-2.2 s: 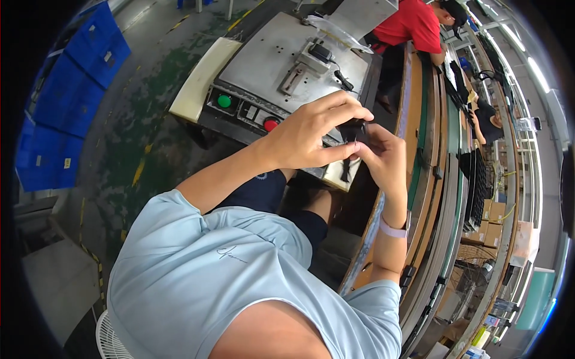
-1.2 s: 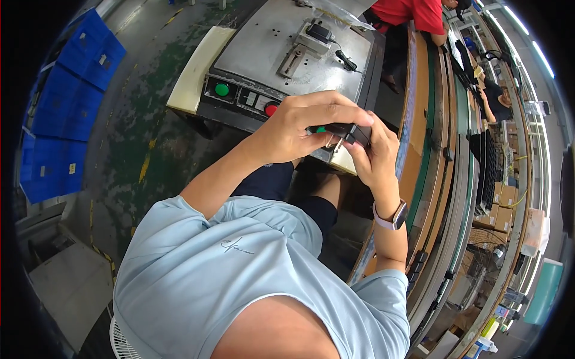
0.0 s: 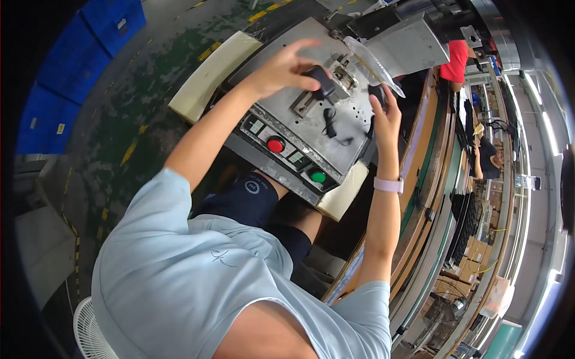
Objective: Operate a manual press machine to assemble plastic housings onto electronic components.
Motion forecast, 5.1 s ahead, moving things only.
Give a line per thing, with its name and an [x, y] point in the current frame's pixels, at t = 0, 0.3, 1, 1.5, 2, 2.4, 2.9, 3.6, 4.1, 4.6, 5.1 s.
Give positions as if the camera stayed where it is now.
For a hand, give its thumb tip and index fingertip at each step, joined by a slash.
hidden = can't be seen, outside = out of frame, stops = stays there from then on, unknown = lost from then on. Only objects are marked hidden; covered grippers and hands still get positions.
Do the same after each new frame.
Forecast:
black power adapter with cord: [319, 82] [245, 109] [339, 179] [417, 303] hidden hidden hidden hidden hidden hidden hidden
black power adapter with cord: [377, 97] [348, 74] hidden hidden [347, 73] [352, 72] [226, 131] [364, 195] [415, 296] hidden hidden
black power adapter with cord: hidden hidden hidden [372, 297] [409, 300] [450, 197] [344, 73] hidden hidden [342, 71] [299, 73]
black power adapter with cord: hidden hidden hidden [374, 308] [374, 308] [374, 308] [374, 308] [374, 308] [374, 308] [442, 321] [388, 108]
left hand: [314, 88]/[324, 49] [241, 102]/[247, 85] [309, 154]/[325, 132] [276, 227]/[290, 218] [303, 91]/[304, 85] [337, 74]/[346, 53] [232, 124]/[237, 106] [324, 181]/[336, 164] [275, 207]/[285, 202] [319, 69]/[321, 57] [286, 70]/[304, 50]
right hand: [373, 98]/[379, 90] [339, 87]/[349, 63] [319, 182]/[319, 171] [413, 295]/[415, 300] [404, 297]/[418, 298] [445, 200]/[460, 186] [337, 83]/[346, 61] [352, 205]/[363, 190] [394, 296]/[402, 299] [435, 311]/[455, 316] [379, 117]/[393, 102]

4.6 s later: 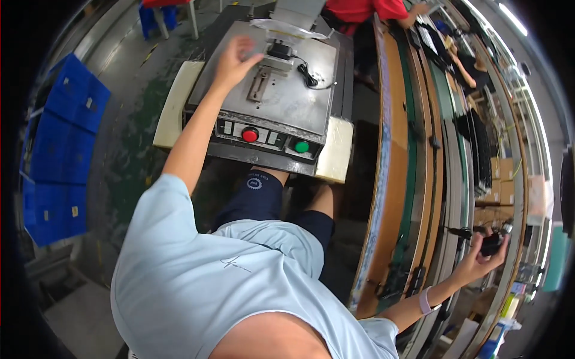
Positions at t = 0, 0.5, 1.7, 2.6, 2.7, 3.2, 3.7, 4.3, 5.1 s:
black power adapter with cord: [279, 50] [236, 70] [284, 125] hidden hidden hidden hidden hidden hidden
black power adapter with cord: [491, 244] [333, 59] hidden [287, 50] [287, 50] [281, 46] [192, 147] [230, 123] [460, 249]
black power adapter with cord: [419, 271] [419, 271] [419, 271] [423, 271] [434, 265] [430, 110] [280, 48] [281, 52] [281, 52]
left hand: [259, 59]/[255, 49] [225, 73]/[235, 51] [282, 121]/[287, 98] [274, 141]/[286, 134] [269, 106]/[277, 99] [271, 51]/[271, 30] [193, 140]/[194, 128] [236, 130]/[231, 114] [274, 192]/[282, 186]
right hand: [479, 236]/[502, 233] [331, 70]/[336, 52] [280, 143]/[283, 135] [414, 267]/[430, 265] [427, 262]/[443, 258] [423, 118]/[431, 100] [279, 59]/[276, 41] [294, 150]/[292, 112] [433, 270]/[441, 270]

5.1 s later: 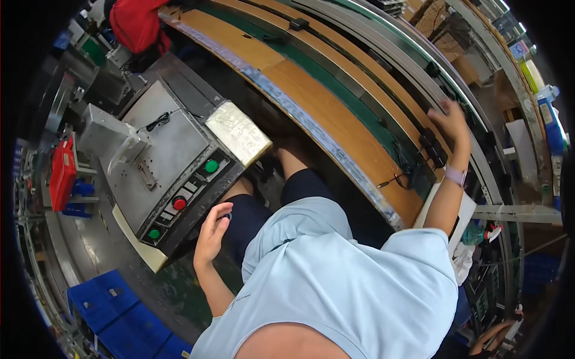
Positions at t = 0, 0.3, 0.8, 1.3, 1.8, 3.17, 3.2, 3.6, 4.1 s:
black power adapter with cord: [130, 145] [130, 145] [131, 140] [138, 245] [160, 240] hidden hidden hidden hidden
black power adapter with cord: [428, 139] [427, 123] outside [133, 135] [133, 139] [133, 139] [133, 139] [131, 141] [140, 222]
black power adapter with cord: [434, 150] hidden hidden hidden hidden [438, 142] [436, 135] [352, 8] [129, 138]
left hand: [229, 220]/[233, 206] [205, 202]/[208, 188] [137, 140]/[126, 132] [137, 251]/[129, 227] [170, 227]/[157, 226] [230, 204]/[231, 190] [221, 201]/[221, 187] [134, 147]/[119, 142] [138, 233]/[129, 207]
right hand: [431, 111]/[439, 103] [421, 131]/[430, 115] outside [143, 132]/[129, 125] [221, 162]/[177, 151] [427, 149]/[436, 138] [427, 143]/[436, 131] [361, 25]/outside [143, 131]/[129, 122]

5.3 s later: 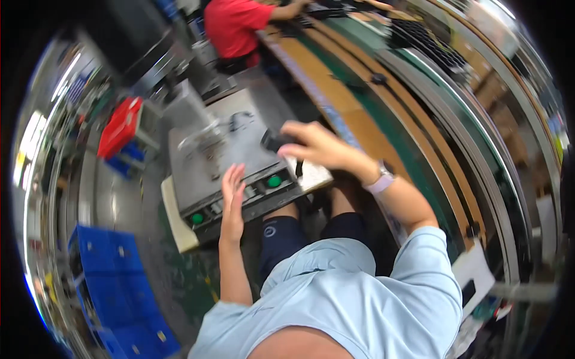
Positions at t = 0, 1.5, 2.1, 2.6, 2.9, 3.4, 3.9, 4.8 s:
black power adapter with cord: hidden [194, 146] [208, 224] [257, 177] [460, 93] hidden hidden hidden
black power adapter with cord: [473, 231] [273, 101] [207, 132] [207, 132] [207, 132] [207, 132] [208, 129] [201, 223]
black power adapter with cord: [378, 79] [378, 79] [378, 79] [378, 79] [378, 79] [379, 77] [366, 32] [208, 127]
left hand: [241, 189]/[241, 167] [189, 155]/[180, 136] [215, 221]/[206, 217] [241, 198]/[240, 176] [250, 230]/[257, 220] [261, 203]/[267, 193] [211, 134]/[200, 121] [214, 220]/[204, 216]
right hand: [291, 153]/[292, 144] [283, 106]/[275, 88] [260, 160]/[229, 140] [268, 182]/[262, 173] [453, 95]/[459, 93] [373, 78]/[389, 77] [372, 41]/[372, 20] [272, 167]/[243, 146]

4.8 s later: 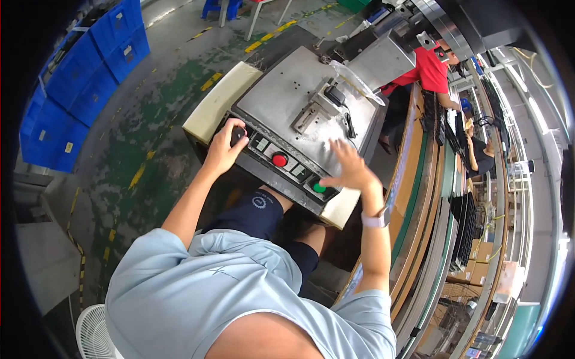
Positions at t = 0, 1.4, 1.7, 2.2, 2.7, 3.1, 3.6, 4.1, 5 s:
black power adapter with cord: [335, 96] [335, 96] [335, 96] [335, 96] [331, 93] [349, 185] [437, 303] hidden hidden
left hand: [244, 145]/[243, 132] [278, 220]/[280, 219] [275, 220]/[277, 219] [292, 176]/[294, 174] [319, 92]/[325, 73] [325, 178]/[345, 145] [347, 277]/[371, 271] [355, 282]/[355, 279] [356, 278]/[356, 269]
right hand: [326, 173]/[332, 136] [398, 314]/[414, 320] [398, 314]/[415, 320] [397, 315]/[414, 322] [398, 315]/[413, 322] [411, 256]/[421, 245] [429, 309]/[442, 305] [358, 315]/[361, 311] [327, 292]/[348, 283]

